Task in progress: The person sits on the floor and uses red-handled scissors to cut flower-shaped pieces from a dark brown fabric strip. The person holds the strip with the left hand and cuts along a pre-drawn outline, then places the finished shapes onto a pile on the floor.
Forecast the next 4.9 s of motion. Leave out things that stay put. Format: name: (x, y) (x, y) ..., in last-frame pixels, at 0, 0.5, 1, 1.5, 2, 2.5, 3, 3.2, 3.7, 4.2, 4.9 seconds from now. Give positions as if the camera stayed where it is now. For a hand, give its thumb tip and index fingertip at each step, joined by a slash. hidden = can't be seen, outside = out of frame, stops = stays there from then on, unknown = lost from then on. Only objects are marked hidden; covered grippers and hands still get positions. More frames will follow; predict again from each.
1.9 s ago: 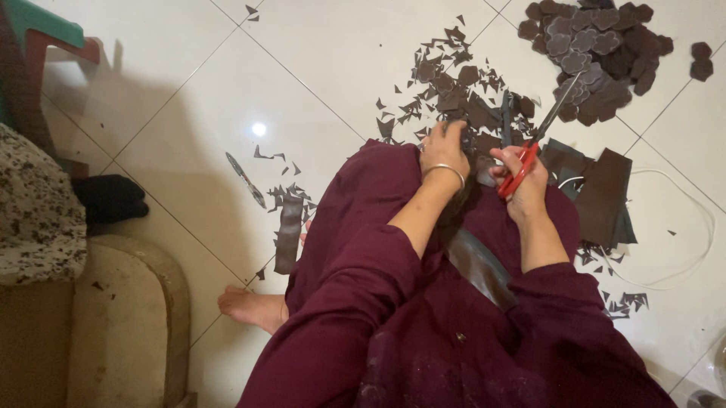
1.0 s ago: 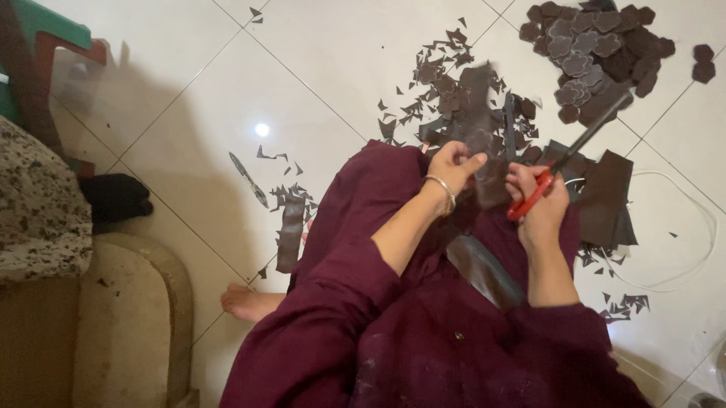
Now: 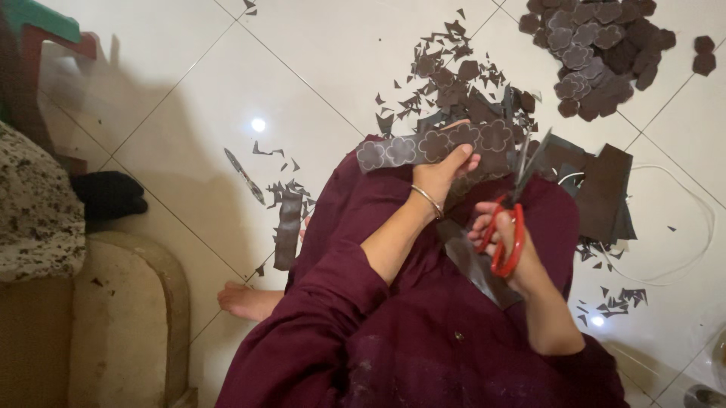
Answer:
red-handled scissors: (513, 199) (486, 194) (490, 192) (490, 192) (491, 193) (492, 195) (492, 196) (492, 196) (543, 176) (520, 184) (488, 200)
brown fabric strip with flower outlines: (440, 144) (446, 148) (448, 150) (449, 150) (449, 151) (448, 150) (445, 151) (431, 151) (462, 153) (456, 140) (453, 139)
left hand: (469, 148)/(466, 125) (480, 154)/(479, 128) (483, 155)/(480, 128) (482, 155)/(479, 129) (481, 154)/(478, 129) (480, 154)/(479, 129) (480, 154)/(479, 130) (478, 155)/(478, 130) (502, 177)/(516, 162) (471, 145)/(476, 128) (469, 141)/(474, 122)
right hand: (504, 212)/(482, 206) (479, 210)/(465, 213) (494, 209)/(466, 212) (495, 205)/(465, 214) (497, 209)/(465, 215) (495, 212)/(467, 216) (496, 212)/(468, 220) (499, 211)/(470, 223) (506, 188)/(507, 196) (509, 194)/(490, 194) (483, 218)/(466, 209)

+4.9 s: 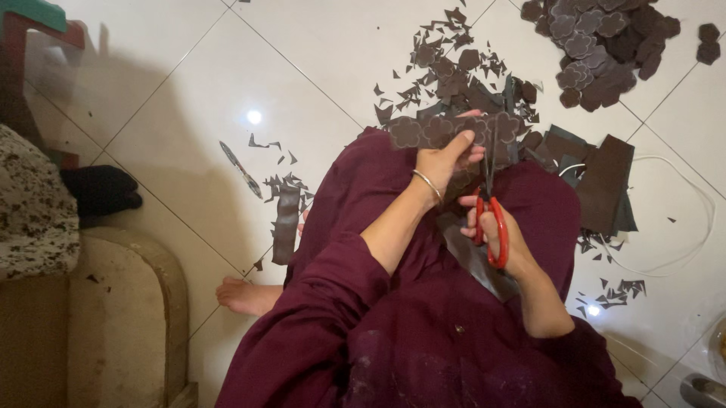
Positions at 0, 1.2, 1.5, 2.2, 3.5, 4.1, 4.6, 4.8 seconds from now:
brown fabric strip with flower outlines: (453, 130) (460, 137) (459, 138) (444, 138) (453, 117) (471, 129) (464, 131) (456, 131)
left hand: (469, 132)/(474, 113) (477, 139)/(483, 117) (476, 138)/(482, 116) (475, 139)/(481, 119) (456, 123)/(460, 105) (477, 136)/(479, 111) stops
right hand: (482, 210)/(465, 202) (501, 211)/(467, 207) (502, 211)/(469, 207) (506, 205)/(479, 215) (483, 206)/(466, 202) (489, 198)/(465, 199) (488, 197)/(467, 210) (488, 195)/(470, 213)

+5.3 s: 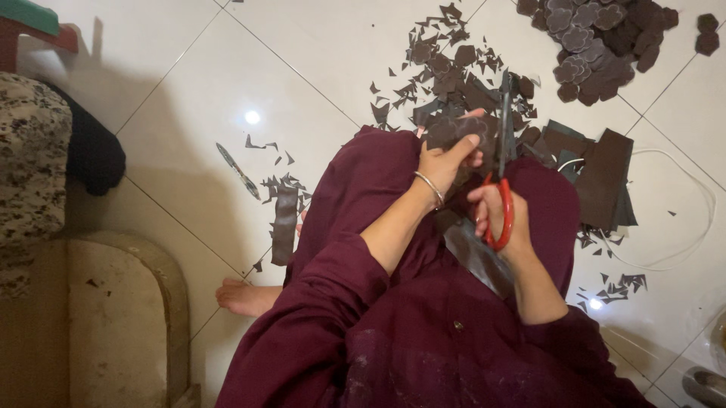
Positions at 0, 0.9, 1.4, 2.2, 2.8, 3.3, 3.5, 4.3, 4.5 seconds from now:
red-handled scissors: (500, 175) (509, 176) (488, 183) (490, 183) (491, 184) (499, 181) stops
brown fabric strip with flower outlines: (457, 131) (470, 116) (483, 126) (480, 130) (467, 134) (471, 138) (475, 139) stops
left hand: (478, 139)/(480, 114) (459, 124)/(461, 118) (474, 134)/(474, 115) (480, 138)/(478, 116) (479, 138)/(477, 116) (478, 143)/(483, 121) (484, 146)/(481, 113) stops
right hand: (488, 186)/(476, 202) (510, 186)/(482, 189) (480, 198)/(467, 193) (489, 194)/(471, 206) (490, 195)/(474, 213) (489, 198)/(476, 189) (487, 201)/(475, 189) (507, 201)/(472, 191) (510, 203)/(471, 193)

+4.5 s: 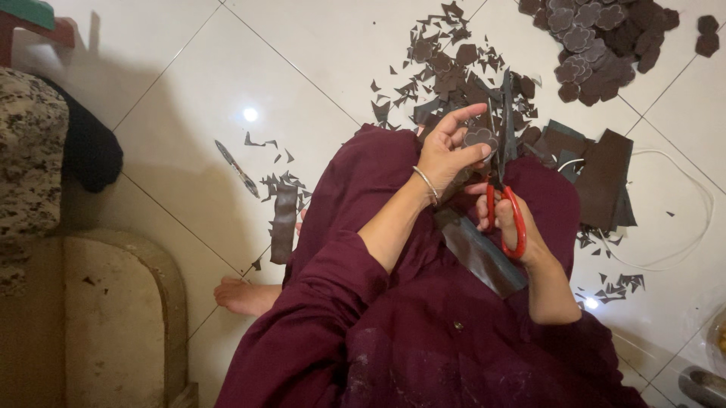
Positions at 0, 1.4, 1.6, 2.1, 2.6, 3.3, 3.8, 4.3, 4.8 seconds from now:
left hand: (487, 147)/(482, 107) (481, 145)/(476, 105) (481, 145)/(477, 107) (480, 144)/(475, 111) (479, 141)/(476, 133) (487, 148)/(478, 152) stops
right hand: (510, 202)/(471, 192) (508, 198)/(486, 209) (503, 197)/(481, 207) (504, 196)/(477, 211) (499, 196)/(484, 190) (510, 203)/(480, 193) (509, 205)/(478, 195) (512, 207)/(475, 202) (512, 208)/(482, 209)

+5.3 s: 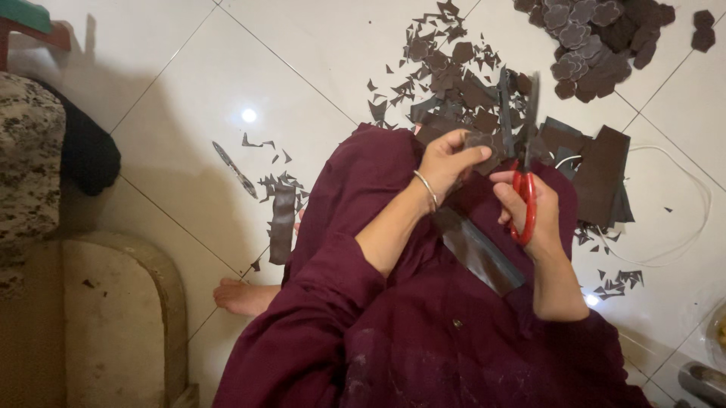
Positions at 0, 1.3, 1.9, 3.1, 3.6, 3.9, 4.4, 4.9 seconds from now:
red-handled scissors: (525, 168) (537, 220) (534, 223) (535, 226) (534, 227) (533, 227) (543, 213) (535, 219)
brown fabric strip with flower outlines: (478, 144) (519, 165) (521, 172) (514, 178) (509, 173) (506, 171) (508, 171) (509, 180)
left hand: (485, 151)/(482, 146) (523, 178)/(506, 171) (527, 186)/(510, 180) (521, 191)/(505, 184) (516, 184)/(502, 177) (510, 183)/(498, 175) (507, 180)/(503, 175) (516, 190)/(510, 176)
right hand: (499, 187)/(497, 181) (531, 269)/(507, 218) (536, 275)/(493, 225) (551, 283)/(495, 242) (557, 281)/(495, 245) (556, 279)/(497, 250) (554, 266)/(511, 215) (550, 269)/(505, 233)

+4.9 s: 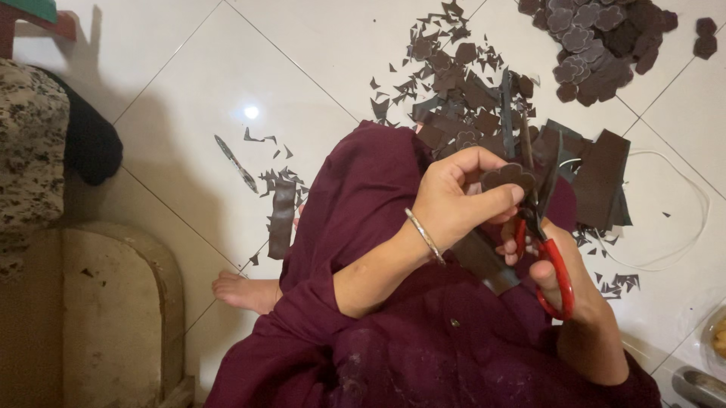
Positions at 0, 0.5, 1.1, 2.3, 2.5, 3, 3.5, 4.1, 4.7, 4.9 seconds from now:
red-handled scissors: (533, 220) (532, 222) (571, 174) (574, 124) (559, 139) (565, 162) (609, 179) (533, 224) (535, 232) (535, 234)
small brown fabric piece with flower outline: hidden hidden hidden hidden hidden (500, 150) (525, 186) (501, 182) (504, 188) (505, 189)
left hand: (515, 190)/(509, 176) (512, 191)/(513, 176) (492, 198)/(505, 166) (462, 165)/(470, 145) (465, 162)/(477, 146) (496, 157)/(506, 152) (523, 204)/(517, 176) (503, 191)/(494, 177) (513, 198)/(497, 185) (517, 201)/(500, 189)
right hand: (546, 269)/(503, 233) (559, 271)/(500, 237) (535, 204)/(527, 193) (549, 116)/(552, 126) (530, 148)/(524, 147) (539, 170)/(524, 172) (541, 206)/(537, 209) (540, 273)/(502, 227) (559, 283)/(500, 232) (558, 287)/(500, 235)

